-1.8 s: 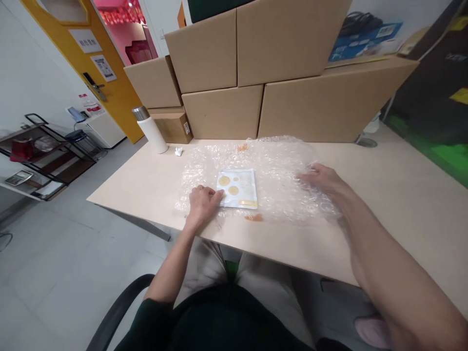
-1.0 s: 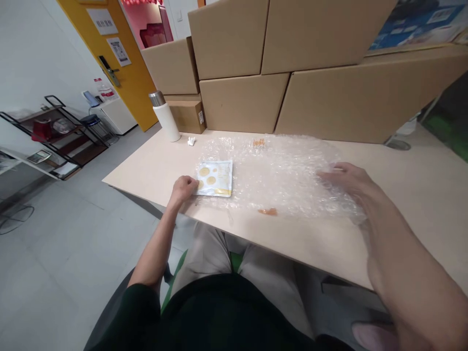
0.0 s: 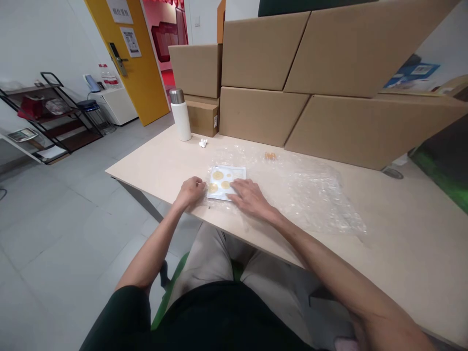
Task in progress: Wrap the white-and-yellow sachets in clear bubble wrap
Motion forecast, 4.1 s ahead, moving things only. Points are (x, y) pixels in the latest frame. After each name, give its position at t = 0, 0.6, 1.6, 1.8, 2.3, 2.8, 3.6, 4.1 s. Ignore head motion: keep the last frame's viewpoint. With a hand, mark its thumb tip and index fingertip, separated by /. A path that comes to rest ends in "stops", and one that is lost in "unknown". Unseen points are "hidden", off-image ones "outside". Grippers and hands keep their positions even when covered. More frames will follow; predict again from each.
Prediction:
white-and-yellow sachets: (226, 180) (226, 177) (259, 184) (261, 184) (315, 184) (309, 182) (281, 195) (264, 182)
clear bubble wrap sheet: (276, 187) (275, 187) (284, 185) (288, 183) (318, 178) (312, 177) (290, 199) (269, 189)
left hand: (203, 184)/(203, 185) (211, 179)/(206, 184) (259, 187)/(251, 175) (251, 173)/(241, 167) (327, 199)/(330, 185) (319, 201)/(318, 185) (269, 182)/(278, 170) unknown
right hand: (230, 196)/(230, 188) (220, 195)/(223, 182) (270, 183)/(265, 194) (271, 181)/(265, 190) (331, 189)/(326, 185) (324, 171)/(315, 175) (314, 197)/(308, 181) (277, 180)/(278, 165)

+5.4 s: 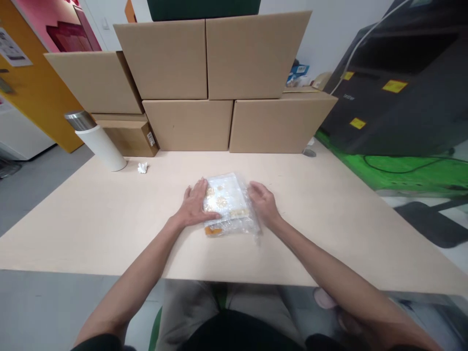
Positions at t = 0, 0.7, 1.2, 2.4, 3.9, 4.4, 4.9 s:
white-and-yellow sachets: hidden (225, 202) (222, 202) (225, 198) (203, 198) (193, 204) (214, 205)
clear bubble wrap sheet: (230, 205) (227, 207) (224, 208) (226, 206) (220, 199) (191, 190) (211, 193)
right hand: (247, 187)/(245, 184) (239, 202)/(235, 189) (230, 221)/(231, 192) (226, 218)/(233, 185) (262, 185)/(262, 174) (258, 185)/(250, 185) (244, 241)/(236, 186)

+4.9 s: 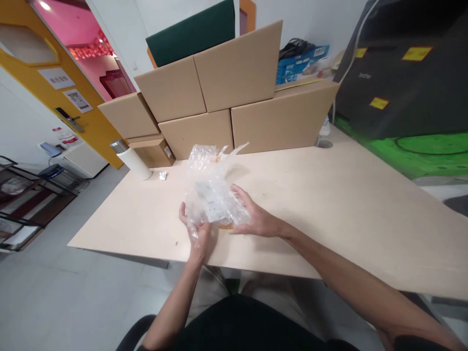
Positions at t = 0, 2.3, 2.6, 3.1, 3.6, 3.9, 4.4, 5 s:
white-and-yellow sachets: (214, 203) (184, 213) (184, 213) (183, 213) (176, 212) (197, 209) (201, 200) (220, 200)
clear bubble wrap sheet: (214, 193) (227, 198) (224, 201) (223, 201) (221, 198) (228, 200) (225, 196) (233, 191)
left hand: (210, 216)/(181, 204) (166, 218)/(162, 220) (159, 220)/(162, 222) (164, 224)/(165, 223) unknown
right hand: (233, 230)/(231, 185) (284, 181)/(282, 175) (215, 203)/(213, 196) (194, 210)/(196, 202) (182, 214)/(184, 218) (193, 200)/(191, 209) (211, 203)/(210, 206) unknown

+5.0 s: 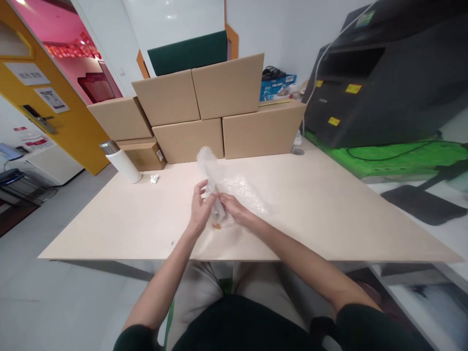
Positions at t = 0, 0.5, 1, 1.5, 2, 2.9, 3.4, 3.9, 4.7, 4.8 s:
white-and-yellow sachets: (216, 199) (229, 193) (230, 192) (232, 209) (224, 197) (223, 198) (228, 199) stops
clear bubble wrap sheet: (225, 192) (232, 194) (231, 193) (236, 212) (228, 203) (228, 206) (232, 210) (233, 212) (232, 206) (231, 207)
left hand: (215, 193)/(208, 183) (244, 201)/(243, 194) (233, 200)/(235, 189) (199, 178)/(215, 183) (216, 192)/(207, 180) (225, 214)/(218, 187) (228, 198)/(222, 176) (230, 210)/(223, 178) (227, 213)/(222, 183) (227, 213)/(222, 183)

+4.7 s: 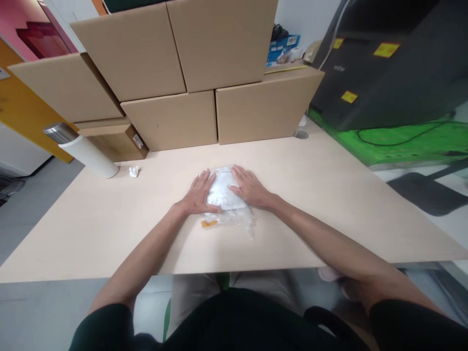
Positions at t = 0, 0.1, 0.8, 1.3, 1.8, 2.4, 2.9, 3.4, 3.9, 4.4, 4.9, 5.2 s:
white-and-yellow sachets: (224, 190) (224, 191) (224, 192) (227, 190) (222, 189) (223, 187) (175, 194) (212, 205) (197, 204) (197, 204) (197, 205) (176, 207)
clear bubble wrap sheet: (226, 199) (226, 200) (224, 200) (226, 197) (224, 192) (232, 193) (192, 186) (216, 191) (223, 194) (207, 200) (207, 198) (211, 195)
left hand: (222, 213)/(215, 175) (223, 213)/(215, 176) (223, 182)/(221, 172) (225, 184)/(222, 171) (249, 222)/(240, 194) (232, 202)/(237, 194) (150, 193)/(155, 187) unknown
right hand: (228, 188)/(230, 170) (224, 195)/(225, 173) (219, 203)/(217, 184) (240, 180)/(236, 171) (245, 182)/(245, 173) (252, 177)/(251, 172) (262, 166)/(258, 164) (238, 205)/(228, 181) (261, 181)/(260, 176) (265, 180)/(263, 176) (264, 183)/(260, 180) (268, 182)/(265, 180)

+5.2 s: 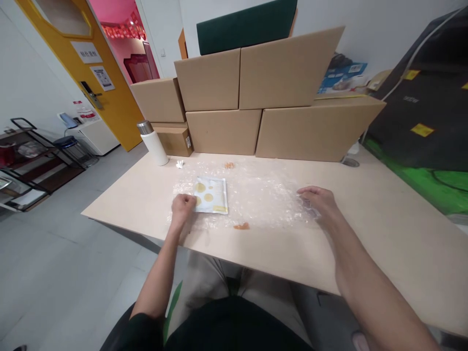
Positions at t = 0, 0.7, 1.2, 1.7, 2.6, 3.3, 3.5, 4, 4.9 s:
white-and-yellow sachets: (210, 195) (193, 199) (190, 194) (221, 192) (246, 197) (260, 193) (259, 192) (259, 190) (251, 197)
clear bubble wrap sheet: (241, 195) (234, 195) (234, 196) (243, 195) (256, 193) (260, 194) (259, 192) (260, 190) (252, 203)
left hand: (194, 198)/(194, 205) (178, 203)/(168, 199) (179, 193)/(179, 199) (229, 195)/(233, 192) (241, 183)/(239, 178) (273, 208)/(272, 198) (272, 207)/(271, 197) (268, 204)/(267, 193) (237, 180)/(228, 172)
right hand: (302, 195)/(299, 193) (266, 185)/(263, 182) (188, 206)/(189, 199) (232, 194)/(229, 197) (245, 184)/(238, 192) (290, 190)/(287, 191) (281, 183)/(278, 187) (259, 180)/(266, 184) (264, 180)/(269, 176)

